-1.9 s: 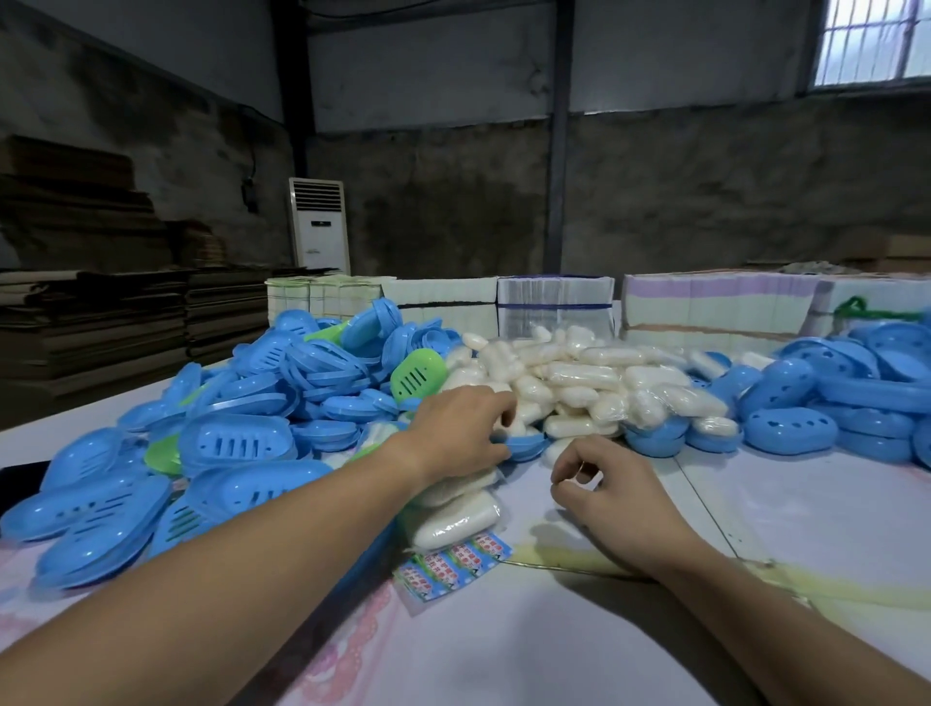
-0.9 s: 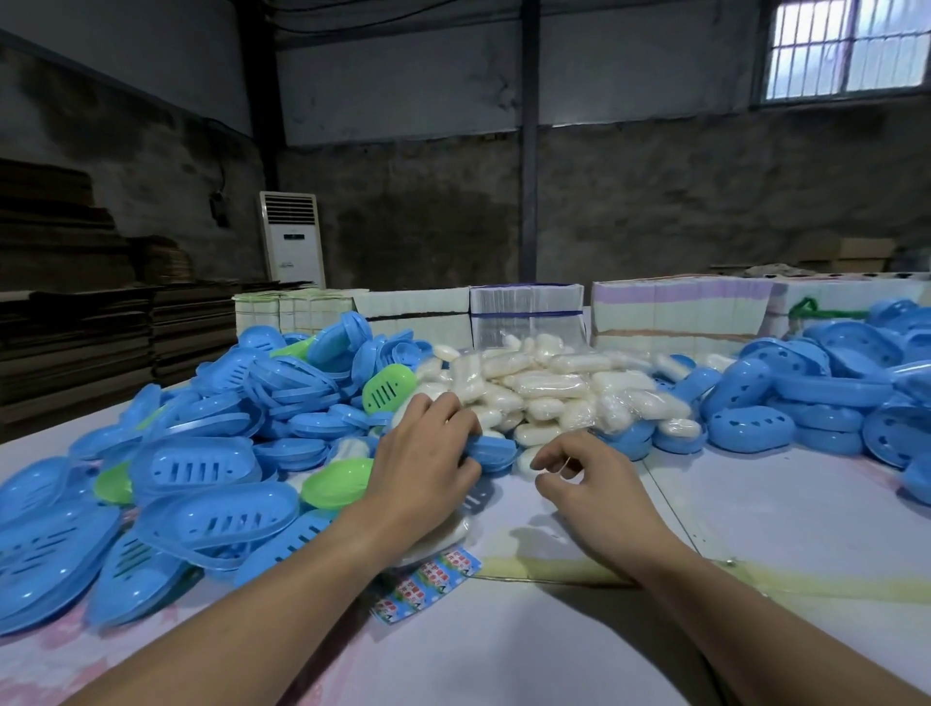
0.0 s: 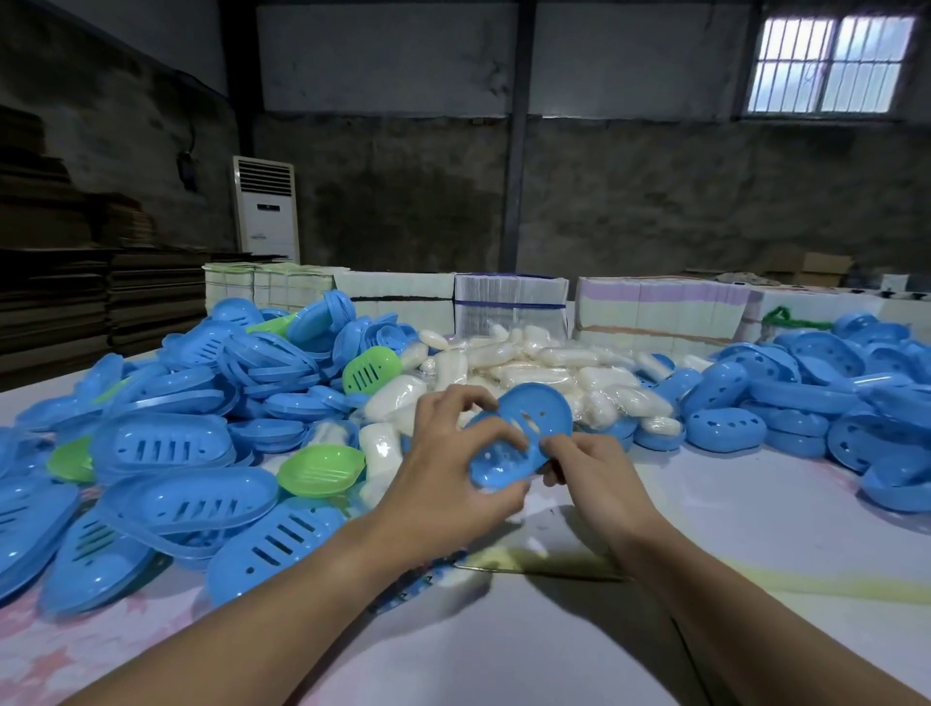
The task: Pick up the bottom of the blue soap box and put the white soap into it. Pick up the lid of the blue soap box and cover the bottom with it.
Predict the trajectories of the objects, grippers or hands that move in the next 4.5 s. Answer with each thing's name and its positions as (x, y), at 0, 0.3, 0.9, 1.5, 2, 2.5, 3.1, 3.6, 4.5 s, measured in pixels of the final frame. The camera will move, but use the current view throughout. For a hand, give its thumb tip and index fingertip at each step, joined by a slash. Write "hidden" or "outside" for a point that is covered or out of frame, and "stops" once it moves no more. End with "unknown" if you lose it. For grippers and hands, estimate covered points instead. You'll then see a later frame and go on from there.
blue slotted soap box bottom: (519, 434) (483, 422) (378, 378) (456, 410) (520, 405) (488, 415) (514, 441) (521, 461) (518, 456)
wrapped white soap bar: hidden hidden hidden (483, 419) (533, 386) (488, 404) (511, 431) (522, 455) (521, 453)
left hand: (520, 481)/(526, 450) (476, 427)/(496, 406) (353, 348)/(395, 350) (445, 371)/(456, 340) (510, 377)/(516, 356) (463, 380)/(512, 381) (495, 391)/(548, 403) (514, 414)/(527, 404) (521, 425)/(520, 406)
right hand: (544, 441)/(539, 478) (518, 434)/(526, 474) (412, 437)/(459, 424) (499, 433)/(523, 461) (526, 385)/(571, 447) (499, 430)/(503, 413) (512, 466)/(512, 355) (518, 485)/(499, 414) (861, 501)/(862, 495)

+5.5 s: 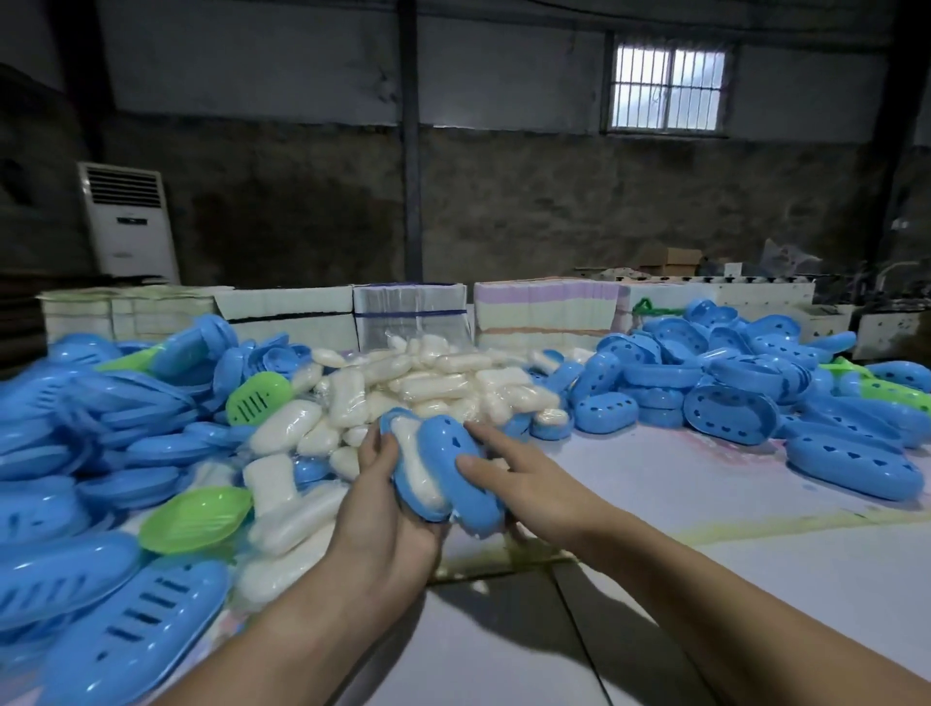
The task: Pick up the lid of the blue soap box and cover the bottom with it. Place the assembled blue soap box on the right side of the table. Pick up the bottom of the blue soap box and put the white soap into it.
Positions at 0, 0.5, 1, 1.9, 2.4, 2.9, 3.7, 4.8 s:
blue slotted soap box bottom: (415, 467) (426, 471) (439, 475) hidden hidden hidden hidden hidden
blue perforated soap box lid: (461, 473) (448, 466) (445, 465) (720, 398) hidden hidden outside outside
left hand: (398, 432)/(418, 417) (426, 434)/(420, 400) (423, 425)/(436, 394) (409, 412)/(462, 424) unknown
right hand: (453, 452)/(455, 422) (447, 453)/(453, 403) (446, 459)/(450, 406) (703, 422)/(730, 374) unknown

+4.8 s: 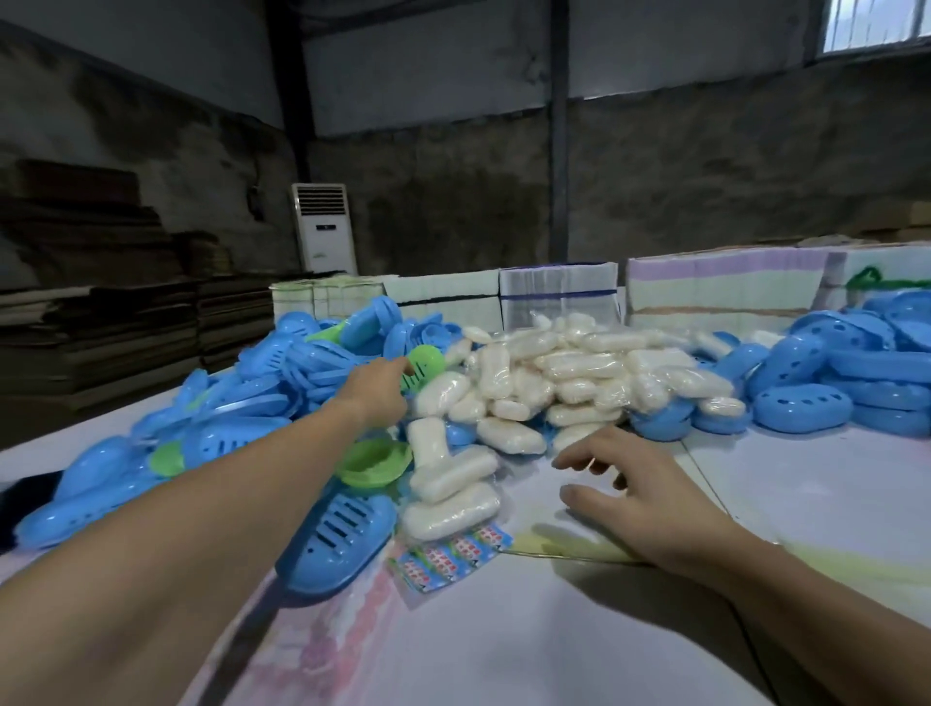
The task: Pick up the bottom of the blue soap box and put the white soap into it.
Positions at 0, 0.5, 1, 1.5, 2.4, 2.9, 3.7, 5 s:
blue slotted soap box bottom: hidden (411, 364) (512, 348) (562, 410) (585, 421) (575, 418) (730, 450) (743, 452)
wrapped white soap bar: hidden hidden hidden hidden (630, 367) (582, 404) (735, 444) (748, 449)
left hand: (391, 401)/(406, 374) (378, 355)/(381, 362) (534, 375)/(543, 356) (529, 380)/(590, 395) (552, 390)/(565, 379) (548, 380)/(582, 379) (699, 405)/(764, 427) (709, 408)/(776, 436)
right hand: (560, 492)/(552, 471) (564, 493)/(551, 475) (599, 461)/(587, 435) (690, 422)/(713, 382) (661, 370)/(654, 352) (616, 424)/(588, 400) (857, 415)/(870, 389) outside

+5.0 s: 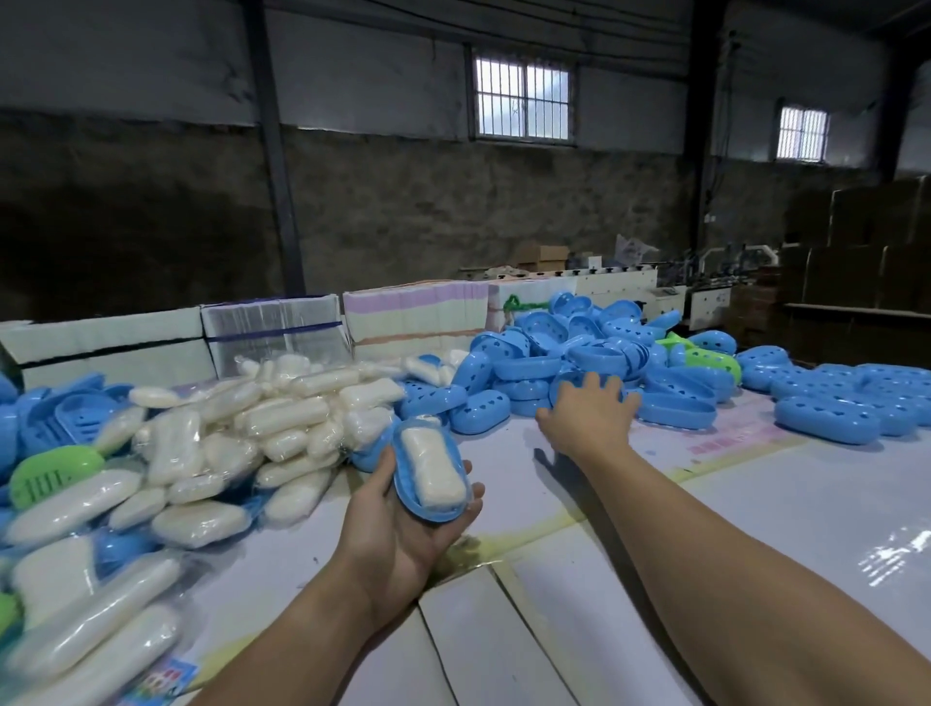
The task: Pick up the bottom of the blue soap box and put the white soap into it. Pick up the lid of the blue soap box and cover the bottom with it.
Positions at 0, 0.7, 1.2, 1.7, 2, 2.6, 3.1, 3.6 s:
blue slotted soap box bottom: (431, 470) (428, 470) (425, 469) (418, 492) (410, 495) (365, 471) (373, 472) (391, 467)
wrapped white soap bar: (433, 466) (431, 466) (427, 463) (426, 489) (419, 493) (369, 462) hidden hidden
blue perforated soap box lid: hidden hidden hidden (422, 436) (404, 449) (399, 436) (385, 459) (395, 457)
left hand: (399, 438)/(453, 448) (396, 437)/(449, 448) (393, 439)/(446, 449) (378, 444)/(425, 437) (374, 442)/(418, 434) (333, 444)/(374, 432) (354, 441)/(352, 418) (371, 436)/(373, 416)
right hand: (547, 408)/(566, 400) (555, 409)/(560, 386) (519, 396)/(510, 380) (450, 404)/(434, 406) (391, 424)/(410, 418) (393, 445)/(410, 390) (384, 467)/(394, 415) (395, 458)/(402, 410)

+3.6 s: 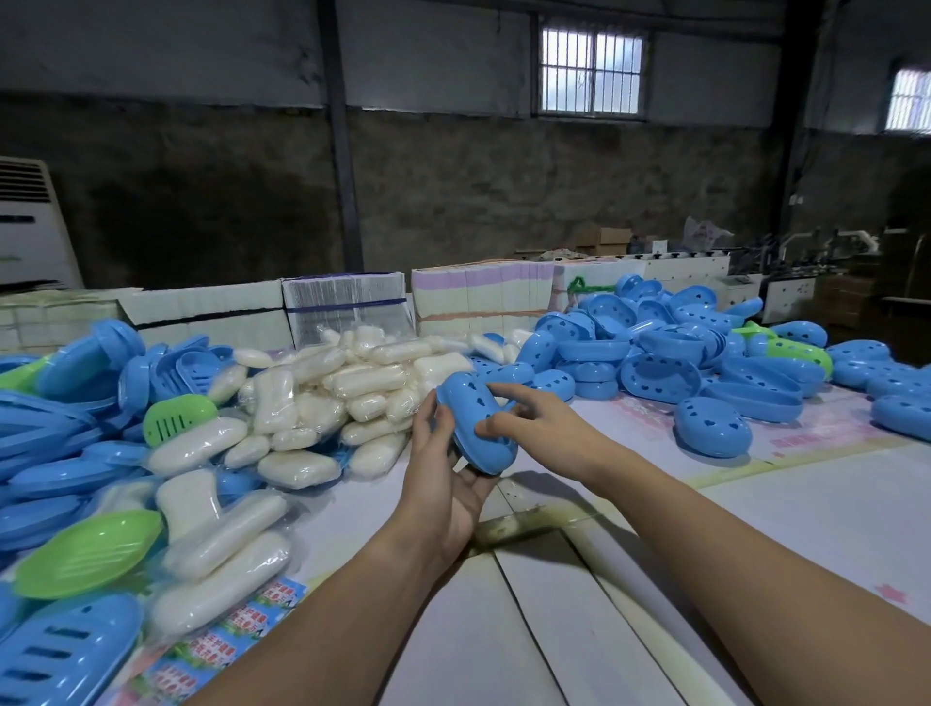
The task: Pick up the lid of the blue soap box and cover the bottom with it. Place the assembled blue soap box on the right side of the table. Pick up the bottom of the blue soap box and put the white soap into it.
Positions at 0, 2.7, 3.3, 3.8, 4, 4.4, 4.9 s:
blue perforated soap box lid: (477, 422) outside hidden hidden hidden hidden hidden
left hand: (451, 402)/(452, 384) (469, 393)/(518, 410) (444, 403)/(476, 425) (276, 375)/(276, 367) (149, 441)/(145, 414) (127, 432)/(110, 428) (192, 402)/(195, 389)
right hand: (475, 423)/(479, 380) (804, 380)/(814, 364) (491, 390)/(481, 378) (409, 458)/(390, 439) (377, 478)/(358, 459) (357, 500)/(341, 482) (362, 497)/(344, 480)

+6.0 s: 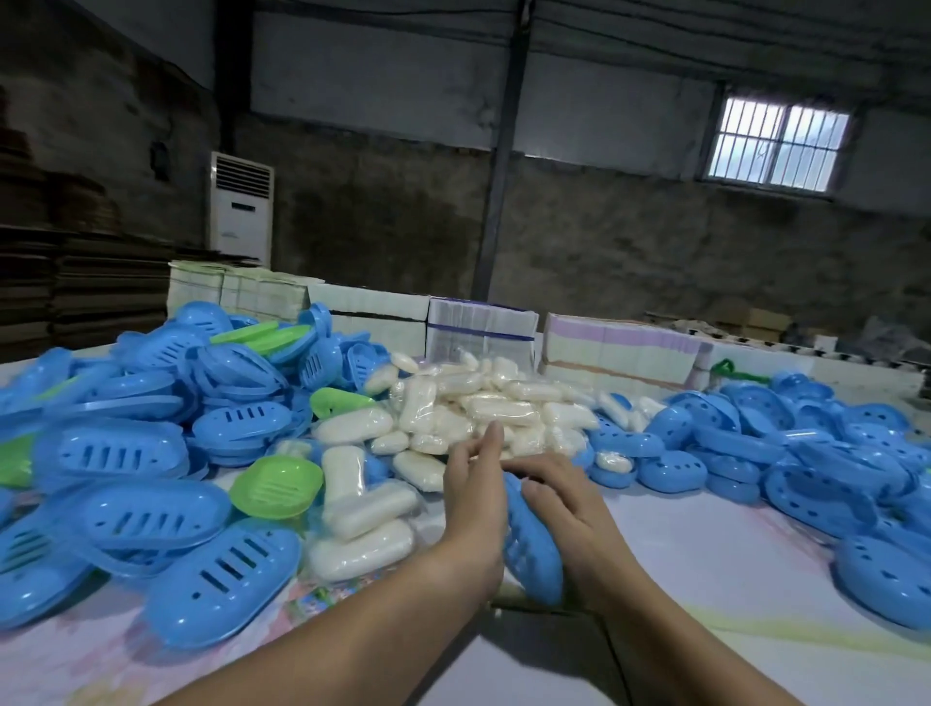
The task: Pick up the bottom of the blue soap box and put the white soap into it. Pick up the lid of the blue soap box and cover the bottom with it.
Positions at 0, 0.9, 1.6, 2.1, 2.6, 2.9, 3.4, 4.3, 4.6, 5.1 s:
blue slotted soap box bottom: (531, 542) (523, 510) (515, 502) (507, 508) (514, 513) (523, 506) (527, 510) (539, 512) (520, 501) (518, 514)
wrapped white soap bar: hidden (561, 433) (555, 450) (509, 482) (509, 493) (527, 501) (532, 507) (544, 511) (525, 499) (517, 510)
blue perforated soap box lid: (818, 499) (818, 499) (818, 499) (818, 499) (818, 499) (818, 499) (837, 505) (867, 515) (611, 464) (565, 485)
left hand: (496, 423)/(503, 442) (485, 439)/(540, 482) (470, 440)/(531, 460) (472, 437)/(534, 463) (484, 438)/(553, 478) (534, 455)/(549, 470) (542, 469)/(563, 483) (542, 471)/(580, 499) (525, 459)/(547, 463) (517, 457)/(559, 473)
right hand: (524, 492)/(494, 468) (540, 451)/(563, 413) (566, 453)/(572, 426) (509, 515)/(500, 484) (504, 507)/(491, 501) (568, 452)/(558, 440) (733, 497)/(747, 476) (775, 492)/(762, 448) (591, 471)/(557, 433) (530, 497)/(546, 434)

